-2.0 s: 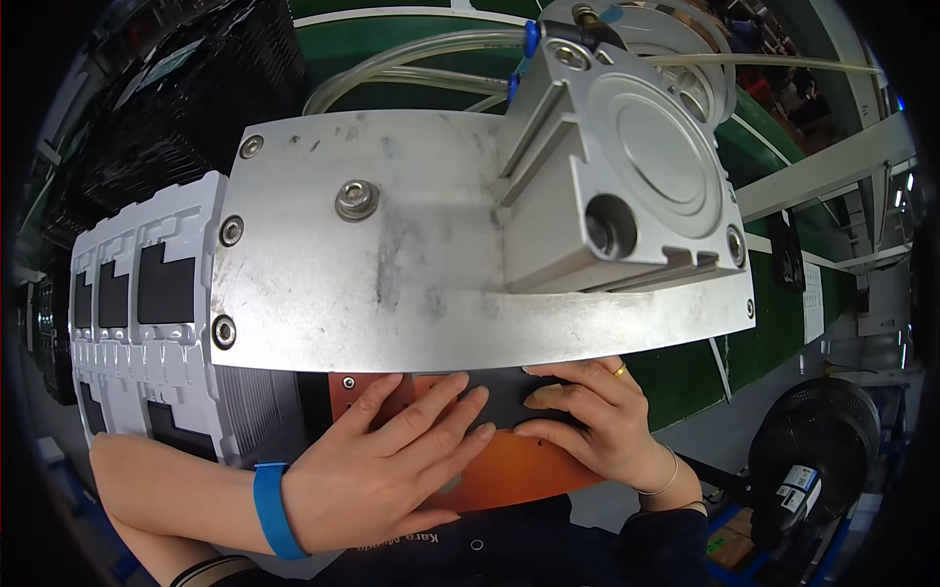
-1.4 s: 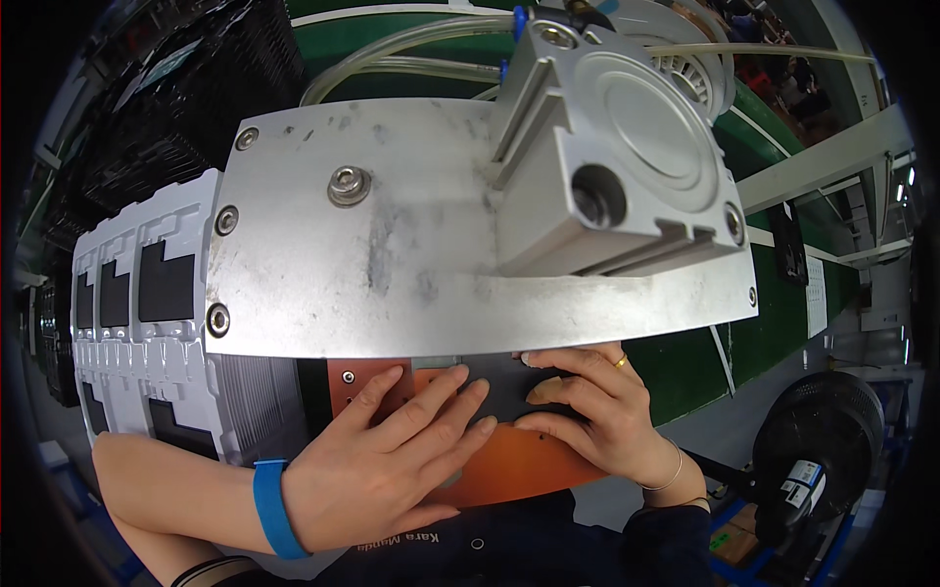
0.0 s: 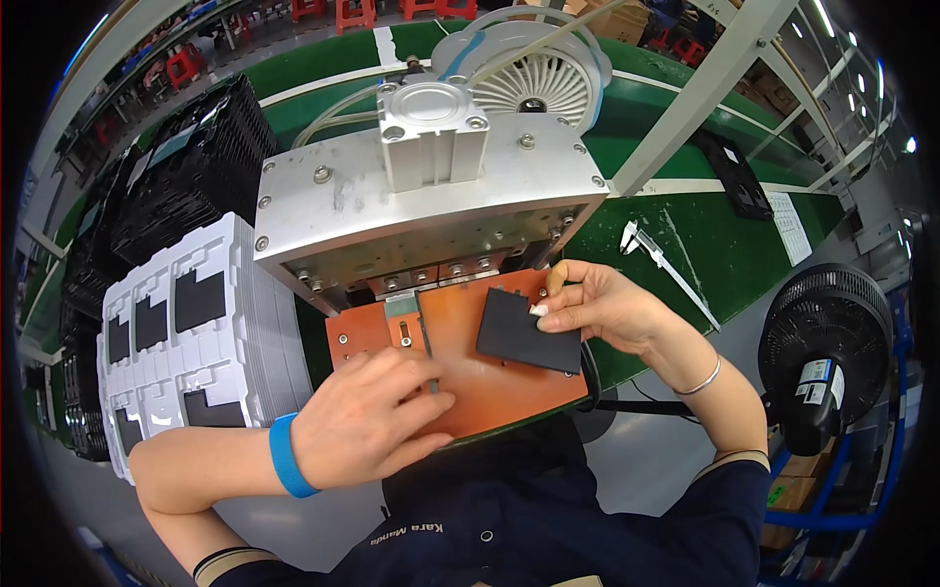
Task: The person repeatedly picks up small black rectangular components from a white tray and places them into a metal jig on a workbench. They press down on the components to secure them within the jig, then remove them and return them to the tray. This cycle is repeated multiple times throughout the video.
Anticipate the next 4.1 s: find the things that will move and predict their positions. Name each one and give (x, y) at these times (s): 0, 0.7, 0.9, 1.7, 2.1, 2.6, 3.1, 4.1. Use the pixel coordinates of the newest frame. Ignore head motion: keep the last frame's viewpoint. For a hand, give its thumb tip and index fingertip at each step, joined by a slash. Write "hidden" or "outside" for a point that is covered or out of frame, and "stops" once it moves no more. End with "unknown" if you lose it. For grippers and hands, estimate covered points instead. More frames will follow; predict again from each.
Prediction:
black rectangular component: (526, 335) (507, 387) (426, 425) (170, 428) stops
black rectangular component: (213, 412) (213, 412) (213, 412) (213, 412) (213, 412) (184, 428) (499, 346) (467, 367)
black rectangular component: (128, 430) (128, 430) (128, 430) hidden hidden (117, 420) (190, 354) (175, 352)
left hand: (433, 441)/(446, 396) (488, 393)/(489, 386) (395, 425)/(402, 412) (150, 422)/(151, 434) (136, 407)/(132, 412) (100, 373)/(103, 396) (202, 295)/(189, 308) (443, 461)/(452, 386)
right hand: (539, 318)/(553, 297) (515, 336)/(496, 321) (547, 303)/(540, 291) (441, 383)/(422, 362) (249, 441)/(234, 389) (213, 426)/(198, 402) (508, 359)/(503, 326) (477, 350)/(446, 331)

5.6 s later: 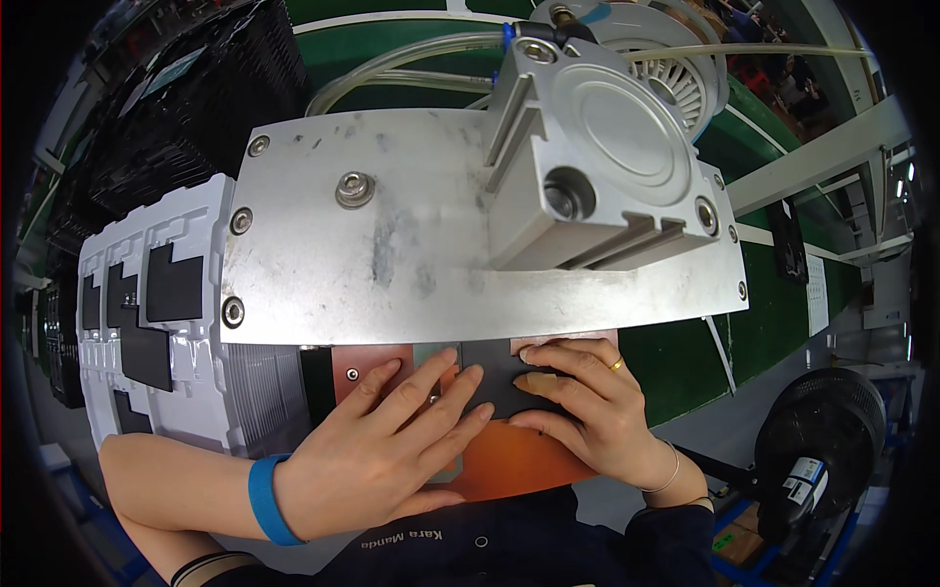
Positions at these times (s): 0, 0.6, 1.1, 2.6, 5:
black rectangular component: (502, 379) (502, 389) (499, 387) (464, 522) (99, 404)
black rectangular component: (144, 352) (144, 352) (144, 352) (144, 352) (542, 397)
left hand: (453, 502)/(481, 416) (456, 503)/(479, 416) (456, 500)/(481, 416) (444, 544)/(459, 516) unknown
right hand: (518, 423)/(526, 382) (520, 425)/(528, 387) (517, 424)/(526, 387) (548, 367)/(554, 333) (555, 425)/(560, 400)

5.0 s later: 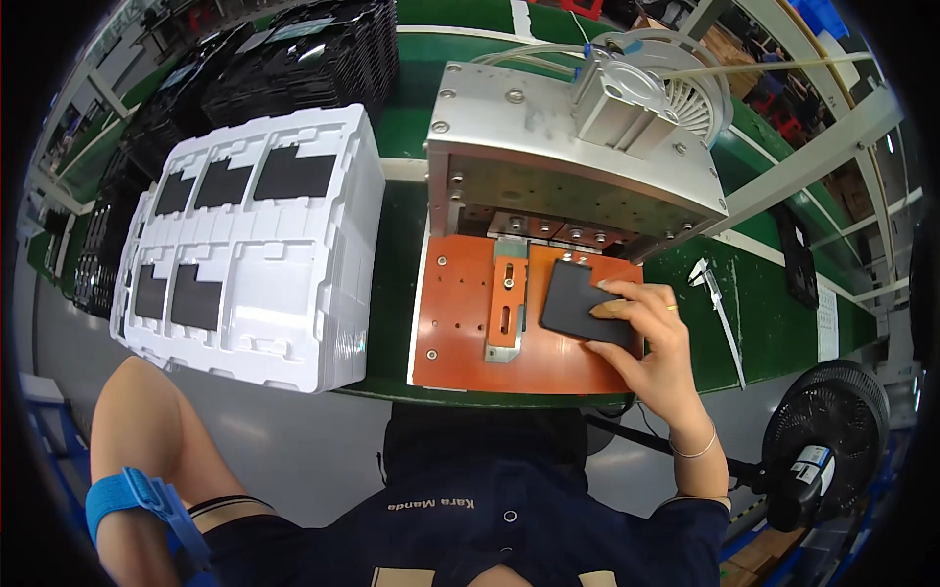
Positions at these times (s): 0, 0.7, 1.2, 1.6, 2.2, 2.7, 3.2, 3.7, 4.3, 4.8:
black rectangular component: (585, 307) (528, 313) (543, 313) (550, 313) (550, 301) (553, 322) (549, 307) (580, 307) (212, 251) (266, 313)
right hand: (592, 344)/(598, 313) (551, 297)/(544, 272) (550, 307)/(537, 271) (561, 347)/(569, 301) (561, 336)/(568, 296) (560, 343)/(568, 303) (558, 336)/(566, 304) (586, 324)/(604, 297) (587, 318)/(597, 313) (557, 323)/(559, 315)

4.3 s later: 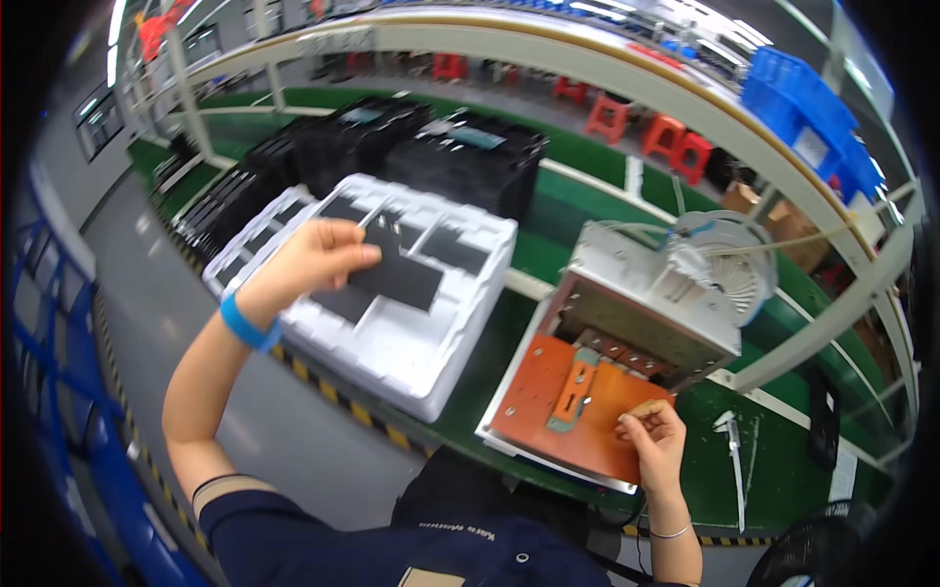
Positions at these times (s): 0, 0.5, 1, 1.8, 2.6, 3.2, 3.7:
black rectangular component: (397, 269) (416, 328) (416, 328) hidden hidden hidden hidden
white plastic tray of black components: (385, 274) (385, 274) (385, 261) hidden (247, 227) (261, 236) hidden
left hand: (379, 261)/(370, 274) (314, 227)/(298, 227) (314, 213)/(302, 221) (425, 251)/(420, 251) (190, 249)/(201, 247) (242, 275)/(234, 268) (450, 253)/(450, 234)
right hand: (624, 419)/(633, 416) (603, 415)/(605, 411) (615, 429)/(620, 428) (597, 411)/(599, 410) (614, 419)/(616, 419) (606, 421)/(610, 421) (596, 418)/(599, 418)

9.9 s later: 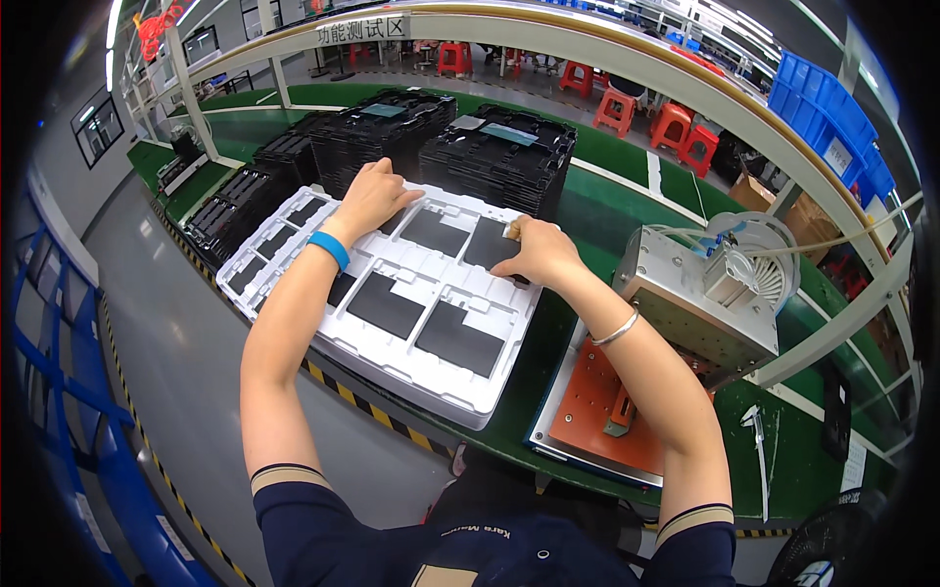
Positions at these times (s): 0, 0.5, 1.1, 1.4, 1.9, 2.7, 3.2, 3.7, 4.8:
black rectangular component: (492, 247) (665, 404) (652, 414) (654, 423) (631, 468) (628, 478) (647, 424) (650, 417) (651, 416)
black rectangular component: (391, 219) (457, 269) (449, 261) stops
left hand: (417, 193)/(395, 195) (486, 240)/(451, 244) (572, 483)/(629, 446) (577, 476)/(611, 457) (607, 476)/(620, 450) (600, 484)/(580, 472) (622, 436)/(597, 438) (567, 493)/(622, 440) (584, 489)/(623, 431)
right hand: (489, 271)/(514, 242) (671, 419)/(679, 396) (648, 421)/(660, 397) (645, 450)/(669, 415) (625, 490)/(642, 461) (683, 405)/(696, 385) (652, 439)/(648, 422) (655, 418)/(661, 399) (644, 454)/(660, 423)

